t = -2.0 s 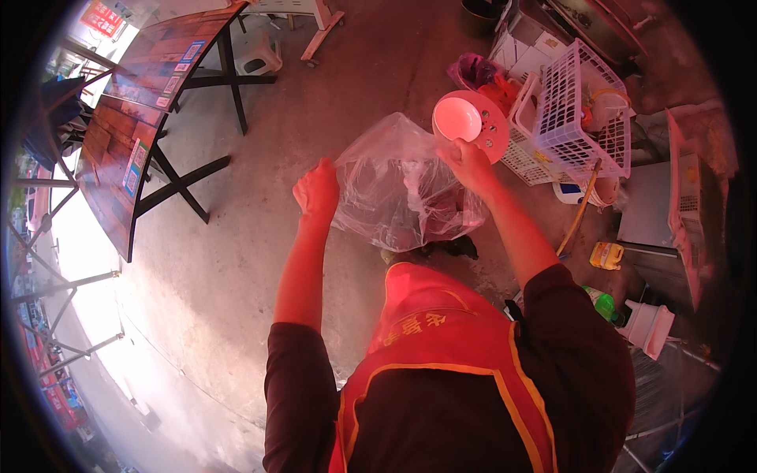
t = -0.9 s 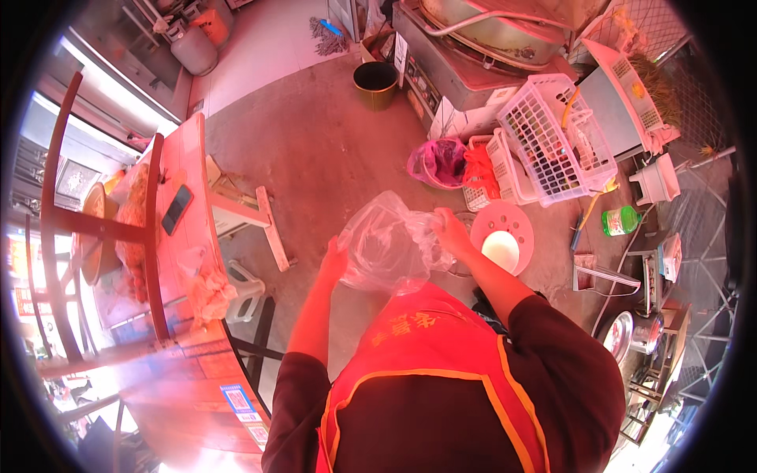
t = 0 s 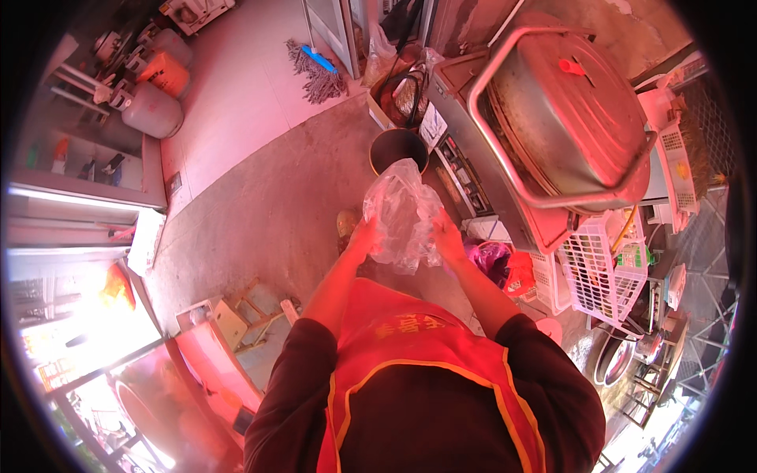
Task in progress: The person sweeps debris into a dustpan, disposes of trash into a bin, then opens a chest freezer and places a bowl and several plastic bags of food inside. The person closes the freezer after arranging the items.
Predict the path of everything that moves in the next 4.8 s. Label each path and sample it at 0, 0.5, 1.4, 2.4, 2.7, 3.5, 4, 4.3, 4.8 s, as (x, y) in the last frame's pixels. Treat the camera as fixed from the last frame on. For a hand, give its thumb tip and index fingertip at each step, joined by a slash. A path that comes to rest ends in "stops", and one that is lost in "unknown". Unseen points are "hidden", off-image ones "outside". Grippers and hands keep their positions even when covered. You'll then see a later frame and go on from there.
clear plastic bin liner: (402, 218) (395, 167) (399, 165) (384, 161) (380, 143) (385, 162) (404, 158) stops
left hand: (375, 216)/(376, 220) (380, 185)/(375, 183) (381, 148)/(378, 152) (350, 155)/(345, 155) (363, 182)/(367, 175) (364, 189)/(360, 193) (363, 186)/(349, 182) (323, 195)/(317, 194) (362, 166)/(360, 168)
right hand: (435, 223)/(441, 210) (412, 190)/(423, 183) (439, 185)/(437, 187) (434, 185)/(430, 191) (409, 185)/(412, 178) (414, 199)/(415, 198) (431, 255)/(438, 256) (430, 281)/(434, 280) (397, 318)/(401, 320)

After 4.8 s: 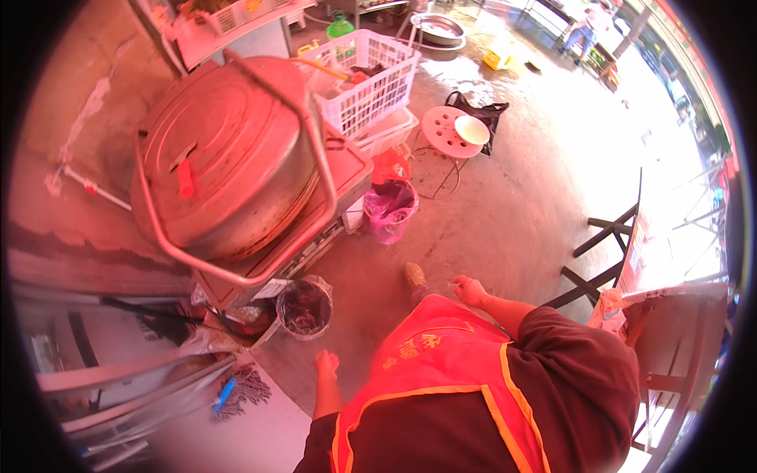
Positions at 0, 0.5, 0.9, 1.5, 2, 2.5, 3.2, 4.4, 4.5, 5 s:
white bowl: (472, 130) (472, 130) (472, 130) (470, 137) (475, 118) (443, 240) outside outside outside hidden
left hand: (323, 349)/(325, 350) (377, 258)/(375, 261) (447, 181)/(445, 186) (462, 171)/(464, 176) (460, 166)/(466, 176) (427, 276)/(432, 280) outside/(362, 470) outside outside outside
right hand: (454, 288)/(455, 282) (519, 254)/(518, 252) (535, 214)/(533, 214) (561, 189)/(559, 192) (504, 136)/(496, 135) (448, 250)/(422, 251) (353, 443)/(343, 441) (217, 452)/(216, 448) (210, 452)/(209, 449) (184, 470)/(185, 469)

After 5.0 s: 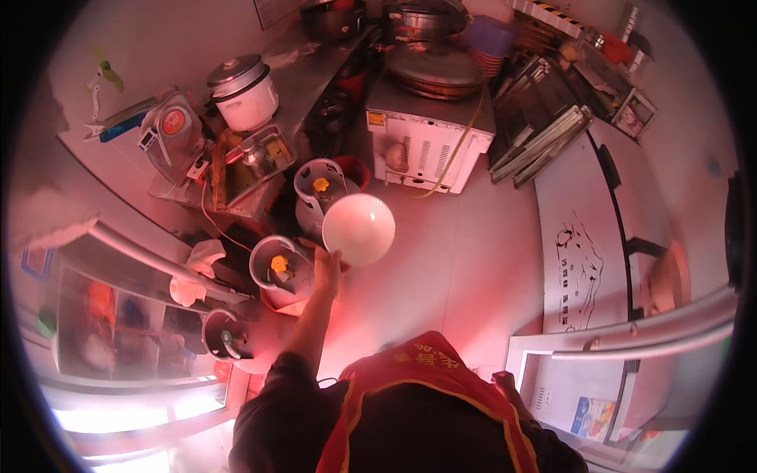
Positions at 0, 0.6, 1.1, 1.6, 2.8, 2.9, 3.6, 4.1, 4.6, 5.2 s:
white bowl: (358, 229) (311, 120) hidden hidden hidden hidden hidden hidden hidden hidden
large orange plastic basin: (669, 279) (669, 279) (669, 279) (669, 279) (675, 278) (674, 282) (673, 248) (657, 184) (644, 177) (648, 178)
thin flat plastic bag of food: hidden (653, 328) (653, 328) (653, 328) (653, 328) (653, 328) (653, 328) (653, 328) (653, 328) (652, 344)
left hand: (338, 251)/(344, 259) (303, 131)/(307, 132) (364, 92)/(362, 96) (449, 91)/(446, 90) (667, 243)/(660, 251) (671, 249)/(663, 259) (666, 218)/(662, 228) (646, 153)/(643, 163) (616, 139)/(614, 150) (621, 125)/(617, 126)
right hand: (491, 374)/(490, 377) (498, 253)/(497, 258) (482, 249)/(483, 254) (512, 264)/(513, 272) (670, 343)/(663, 342) (673, 347)/(666, 345) (679, 308)/(673, 308) (667, 241)/(663, 239) (659, 218)/(654, 217) (633, 345)/(632, 353)

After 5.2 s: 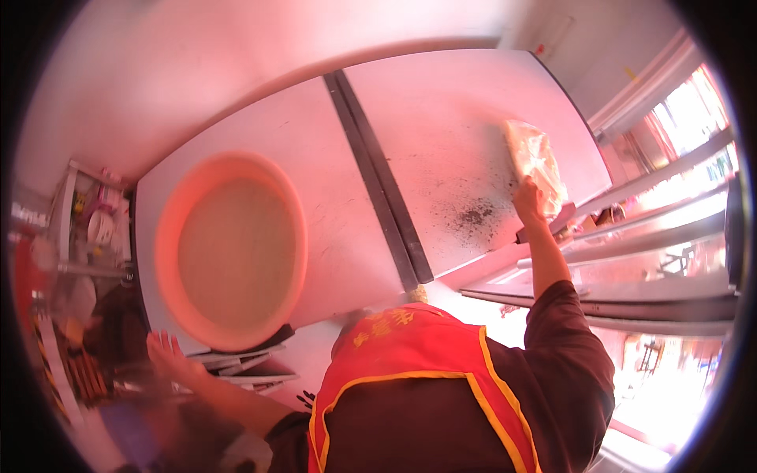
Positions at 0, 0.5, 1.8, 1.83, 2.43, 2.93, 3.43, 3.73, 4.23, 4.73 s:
thin flat plastic bag of food: (535, 166) (432, 60) (277, 138) stops
white chest freezer lid: (467, 154) (467, 154) (453, 147) (454, 151) (493, 144) (557, 48) hidden hidden hidden hidden
left hand: (150, 341)/(151, 334) (180, 384)/(181, 376) (393, 285)/(380, 271) (391, 284)/(377, 270) (404, 257)/(387, 232) (409, 85)/(345, 67) unknown
right hand: (517, 187)/(524, 182) (460, 100)/(457, 83) (541, 211)/(541, 223) (537, 210)/(539, 224) (578, 198)/(567, 215) (655, 71)/(622, 56) (527, 144)/(537, 107) (537, 174)/(531, 141) (521, 194)/(505, 156) (521, 217)/(504, 173)

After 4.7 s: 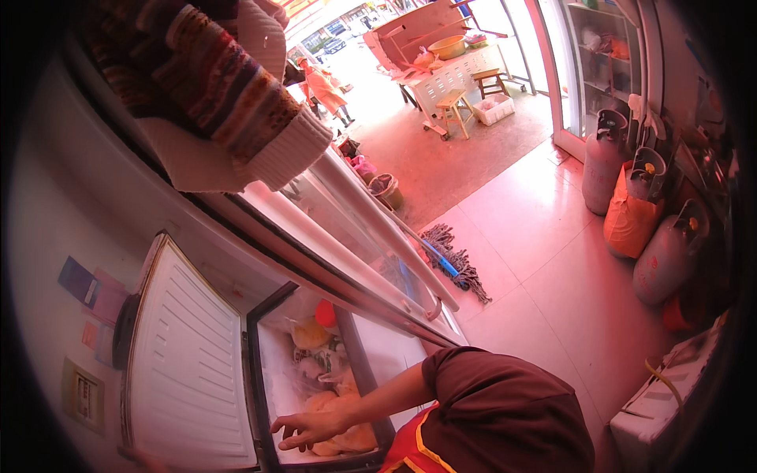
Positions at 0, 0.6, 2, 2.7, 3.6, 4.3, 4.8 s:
plastic bag of stacked flatbreads: (352, 435) (352, 435) (352, 435) (352, 435) (352, 435) (360, 419) (306, 432)
right hand: (281, 445)/(274, 434) (282, 435)/(274, 424) (418, 442)/(410, 446) outside outside (364, 425)/(369, 420) (272, 426)/(281, 423)

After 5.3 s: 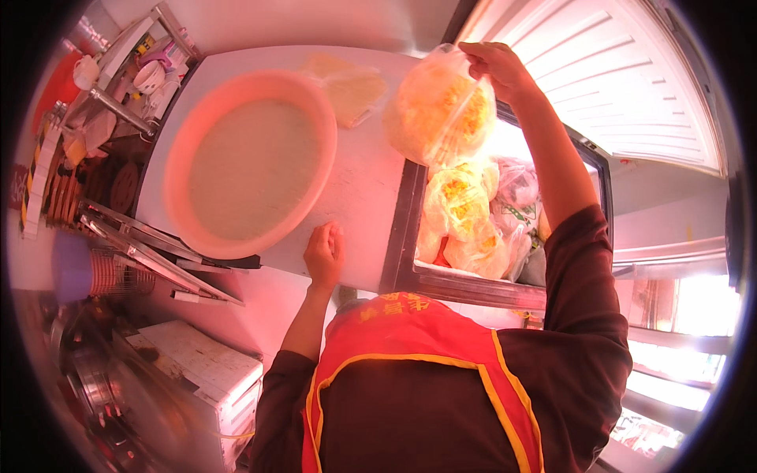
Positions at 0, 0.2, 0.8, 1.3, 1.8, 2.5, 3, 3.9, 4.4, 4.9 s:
plastic bag of stacked flatbreads: (441, 109) (393, 85) (353, 80) stops
left hand: (338, 230)/(334, 224) (338, 232)/(335, 226) (328, 237)/(328, 232) (320, 236)/(318, 230) (316, 233)/(308, 228) (316, 234)/(304, 228) (318, 236)/(308, 229) (314, 234)/(302, 229) (326, 237)/(313, 230) (275, 255)/(278, 252)
right hand: (462, 45)/(474, 59) (404, 28)/(419, 39) (458, 134)/(458, 135) (449, 234)/(457, 224) (449, 223)/(448, 221) (447, 228)/(447, 224) (436, 223)/(437, 219) (443, 225)/(449, 224) (469, 209)/(481, 194) (381, 124)/(373, 130)

